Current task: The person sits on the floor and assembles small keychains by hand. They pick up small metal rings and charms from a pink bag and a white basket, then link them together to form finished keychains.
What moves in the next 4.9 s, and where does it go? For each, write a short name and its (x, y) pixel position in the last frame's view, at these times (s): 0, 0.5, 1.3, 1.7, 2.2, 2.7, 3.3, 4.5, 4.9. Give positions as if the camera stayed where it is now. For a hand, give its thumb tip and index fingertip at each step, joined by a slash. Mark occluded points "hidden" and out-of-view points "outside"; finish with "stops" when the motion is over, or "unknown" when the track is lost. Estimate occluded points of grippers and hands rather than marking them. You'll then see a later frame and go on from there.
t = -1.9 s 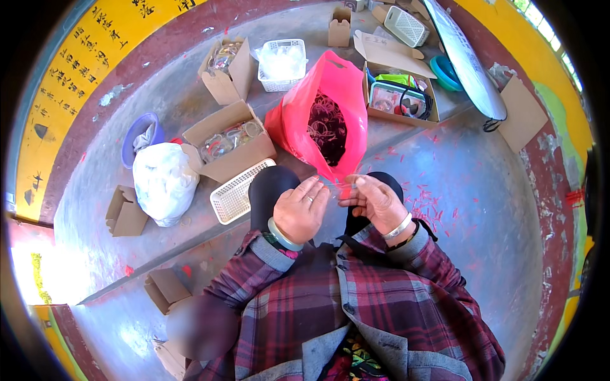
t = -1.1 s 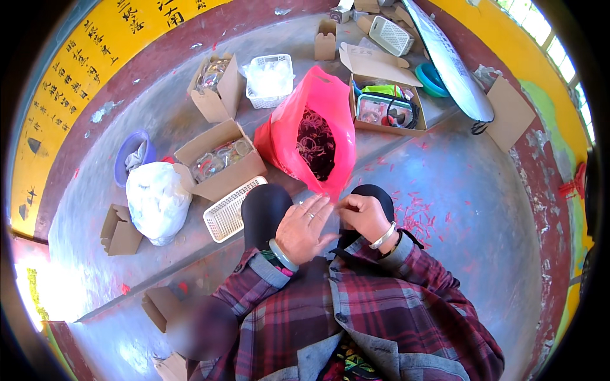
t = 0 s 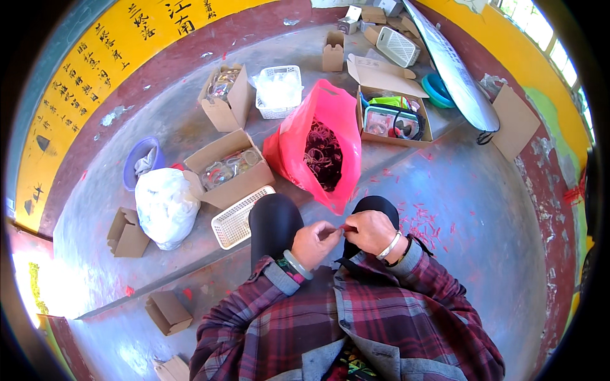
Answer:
small clear plastic pouch with red strip: (343, 229) (331, 226) (332, 236) (332, 237) (333, 239) (333, 236) (331, 227) (344, 234) (343, 237)
pale cord loop with green charm: hidden hidden hidden hidden (334, 154) (335, 142) (341, 162) (351, 229) (348, 236)
left hand: (338, 234)/(335, 232) (328, 231)/(331, 225) (325, 235)/(333, 234) (324, 236)/(333, 234) (325, 236)/(332, 234) (326, 235)/(333, 234) (327, 225)/(334, 226) (340, 229)/(351, 231) (341, 228)/(351, 229)
right hand: (349, 234)/(352, 231) (339, 230)/(340, 226) (327, 177)/(325, 177) (317, 193)/(321, 192) (335, 159)/(328, 158) (336, 150)/(332, 143) (340, 171)/(338, 166) (354, 234)/(353, 227) (349, 248)/(347, 240)

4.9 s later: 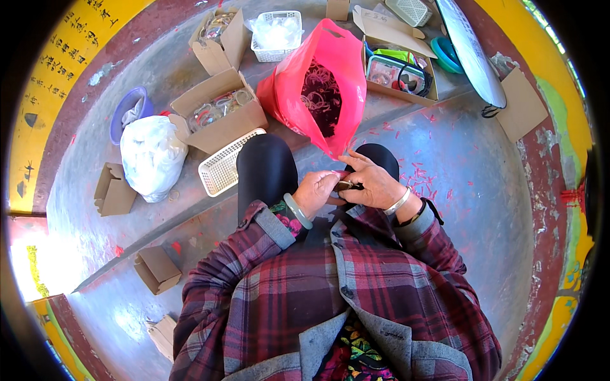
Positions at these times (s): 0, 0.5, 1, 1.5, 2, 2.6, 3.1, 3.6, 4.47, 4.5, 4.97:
small clear plastic pouch with red strip: (339, 185) (335, 184) (338, 188) (336, 189) (332, 176) (337, 176) (335, 172) (336, 172) (340, 181) stops
pale cord loop with green charm: (345, 184) (336, 187) (339, 192) (336, 193) (333, 180) (335, 178) (338, 176) (338, 176) (343, 187) stops
left hand: (338, 174)/(349, 177) (334, 170)/(344, 178) (336, 176)/(344, 184) (335, 175)/(343, 183) (325, 164)/(339, 167) (336, 173)/(345, 167) (328, 165)/(336, 164) (332, 169)/(339, 161) (341, 183)/(348, 170) stops
right hand: (346, 197)/(344, 188) (343, 198)/(341, 189) (344, 204)/(341, 198) (338, 211)/(337, 200) (342, 180)/(335, 167) (341, 176)/(341, 170) (345, 165)/(350, 163) (346, 171)/(346, 162) (349, 181)/(349, 174) (349, 181)/(349, 174) (350, 184)/(347, 178)

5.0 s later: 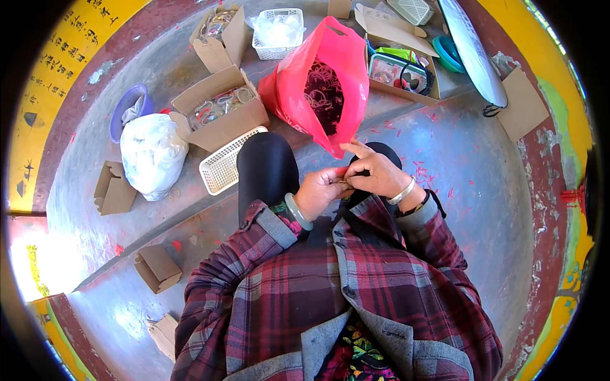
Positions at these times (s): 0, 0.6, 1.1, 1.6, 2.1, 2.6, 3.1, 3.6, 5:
small clear plastic pouch with red strip: (342, 183) (339, 177) (338, 184) (346, 181) (341, 183) (347, 180) (349, 184) (346, 190) (353, 194)
left hand: (347, 183)/(354, 170) (337, 173)/(348, 168) (341, 181)/(348, 180) (342, 179)/(352, 174) (337, 169)/(351, 167) (339, 171)/(352, 164) (342, 172)/(346, 173) (334, 175)/(346, 172) (341, 185)/(339, 186)
right hand: (353, 183)/(350, 177) (347, 171)/(344, 168) (342, 182)/(345, 177) (359, 166)/(359, 164) (444, 185)/(447, 187) (358, 173)/(355, 169) (353, 174)/(351, 170) (356, 177)/(353, 176) (357, 187)/(355, 183)

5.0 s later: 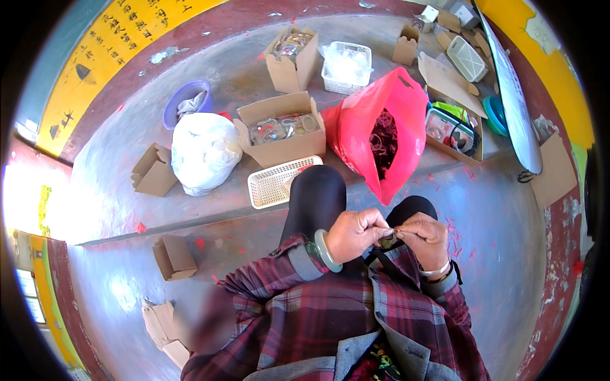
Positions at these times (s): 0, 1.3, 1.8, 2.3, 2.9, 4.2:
small clear plastic pouch with red strip: (389, 239) (304, 127) (304, 127) (304, 127) (304, 127) hidden
pale cord loop with green charm: (388, 241) (305, 122) stops
left hand: (387, 231)/(385, 232) (291, 162)/(290, 162) (298, 186)/(289, 176) (301, 189)/(294, 186) (278, 181)/(277, 184) (380, 224)/(382, 220)
right hand: (399, 236)/(399, 232) (413, 215)/(415, 217) (411, 214)/(413, 215) (410, 213)/(412, 213) (408, 211)/(411, 212) (387, 224)/(384, 225)

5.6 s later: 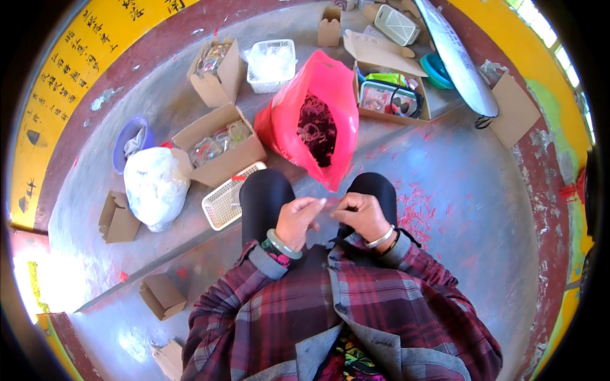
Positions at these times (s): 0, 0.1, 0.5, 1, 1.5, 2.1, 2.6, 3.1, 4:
small clear plastic pouch with red strip: (328, 206) (326, 207) (329, 209) (329, 199) (324, 193) (330, 199) (329, 202) (329, 212) (323, 205)
right hand: (333, 215)/(337, 215) (332, 218)/(338, 218) (337, 215)/(338, 214) (342, 204)/(346, 205) (325, 218)/(328, 207) (334, 206)/(333, 207) (332, 211)/(336, 211) (333, 215)/(334, 213) (328, 205)/(335, 206)

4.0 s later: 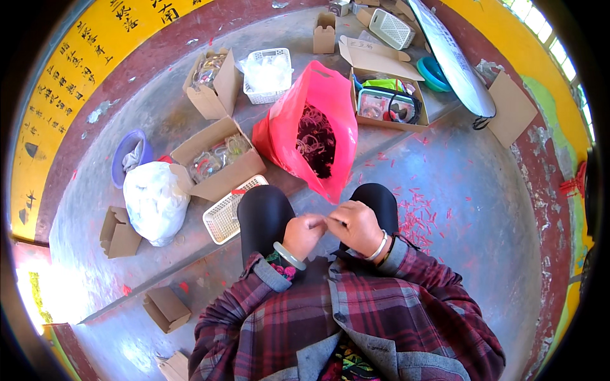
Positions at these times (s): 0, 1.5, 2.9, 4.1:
pale cord loop with green charm: hidden (318, 133) (346, 177) (335, 222)
right hand: (330, 220)/(337, 221) (321, 131)/(321, 129) (354, 168)/(345, 160) (341, 223)/(337, 218)

